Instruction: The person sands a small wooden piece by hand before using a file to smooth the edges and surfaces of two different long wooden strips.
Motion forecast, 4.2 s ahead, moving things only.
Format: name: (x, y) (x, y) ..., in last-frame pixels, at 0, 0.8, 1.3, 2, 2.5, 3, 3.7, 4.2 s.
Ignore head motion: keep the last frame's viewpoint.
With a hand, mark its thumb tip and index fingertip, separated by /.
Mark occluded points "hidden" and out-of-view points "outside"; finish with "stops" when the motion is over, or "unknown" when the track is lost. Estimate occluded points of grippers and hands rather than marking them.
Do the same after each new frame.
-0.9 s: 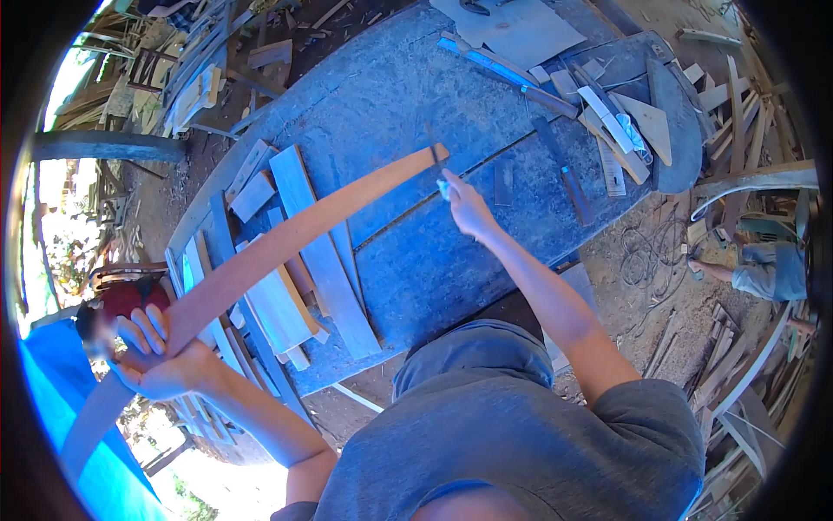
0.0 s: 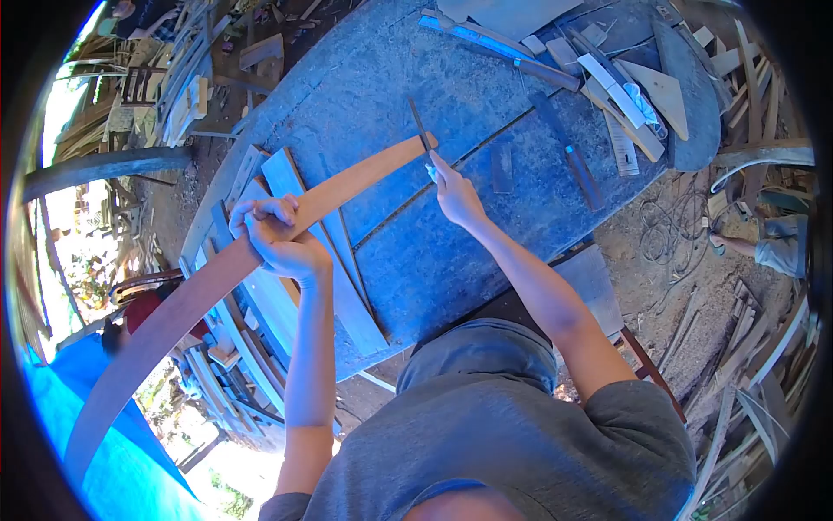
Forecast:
long curved wooden strip: (224, 271) (224, 282) (233, 299) (251, 311) (253, 314) (255, 315) (252, 305) (249, 297)
metal hand file: (424, 141) (376, 165) (394, 157) (383, 168) (375, 181) (426, 142) (422, 137) (394, 159)
left hand: (250, 215)/(245, 207) (253, 219)/(252, 214) (269, 229)/(262, 225) (295, 236)/(304, 233) (305, 235)/(309, 233) (304, 235)/(282, 222) (296, 232)/(273, 219) (290, 229)/(268, 215)
right hand: (438, 176)/(433, 155) (420, 209)/(404, 178) (417, 203)/(407, 174) (417, 219)/(406, 185) (419, 232)/(404, 195) (436, 188)/(430, 159) (432, 169)/(426, 145) (427, 198)/(414, 172)

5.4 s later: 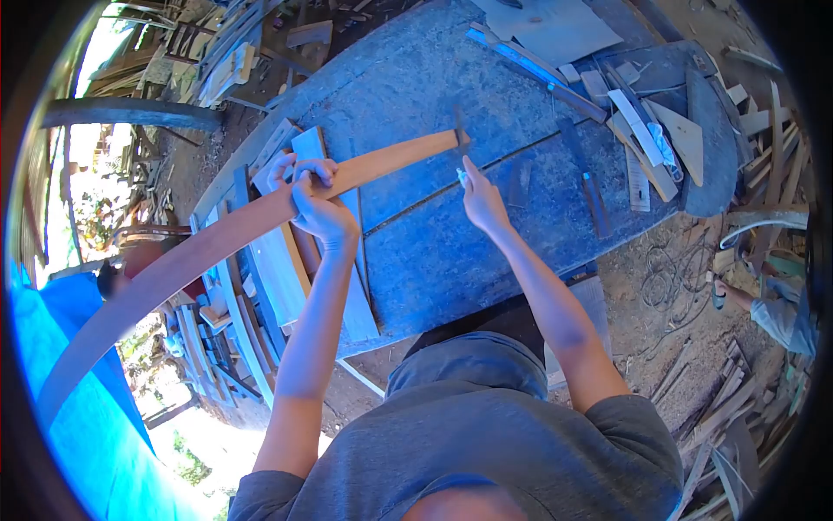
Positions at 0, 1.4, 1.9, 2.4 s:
long curved wooden strip: (234, 231) (312, 321) (319, 320) (314, 305)
metal hand file: (461, 141) (383, 201) (405, 163) (388, 165)
left hand: (304, 176)/(288, 160) (344, 257)/(342, 233) (358, 246)/(356, 224) (348, 239)/(350, 219)
right hand: (462, 185)/(459, 162) (413, 232)/(406, 200) (429, 203)/(419, 170) (414, 209)/(401, 177)

